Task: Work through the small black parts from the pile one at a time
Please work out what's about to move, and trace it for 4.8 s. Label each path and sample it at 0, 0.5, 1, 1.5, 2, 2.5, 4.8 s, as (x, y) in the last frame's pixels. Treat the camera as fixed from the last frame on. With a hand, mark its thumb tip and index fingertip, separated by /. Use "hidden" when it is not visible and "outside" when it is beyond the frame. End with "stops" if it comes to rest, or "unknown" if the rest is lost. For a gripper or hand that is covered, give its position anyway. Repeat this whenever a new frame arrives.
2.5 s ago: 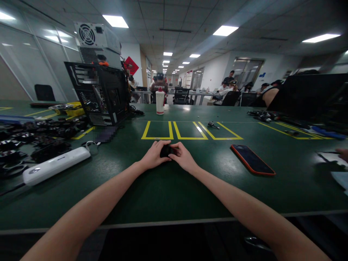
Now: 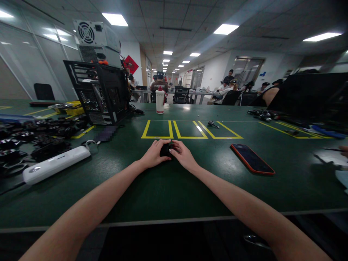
left hand: (171, 159)/(172, 141) (171, 159)/(172, 141) (171, 159)/(172, 142) (171, 159)/(172, 142) (171, 159)/(172, 142) (171, 147)/(170, 138) (58, 192)/(63, 175)
right hand: (171, 151)/(171, 143) (171, 152)/(171, 144) (173, 156)/(170, 146) (173, 152)/(170, 146) (176, 153)/(172, 148) (174, 155)/(174, 149) (200, 210)/(195, 206)

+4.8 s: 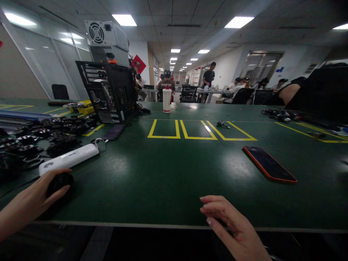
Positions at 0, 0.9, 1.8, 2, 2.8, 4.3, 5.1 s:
small black part: (60, 183) (175, 146) stops
left hand: (68, 188)/(73, 172) (179, 153)/(180, 138) (180, 156)/(180, 138) (180, 155)/(180, 138) (176, 154)/(179, 139) stops
right hand: (210, 219)/(204, 214) (176, 147)/(177, 143) stops

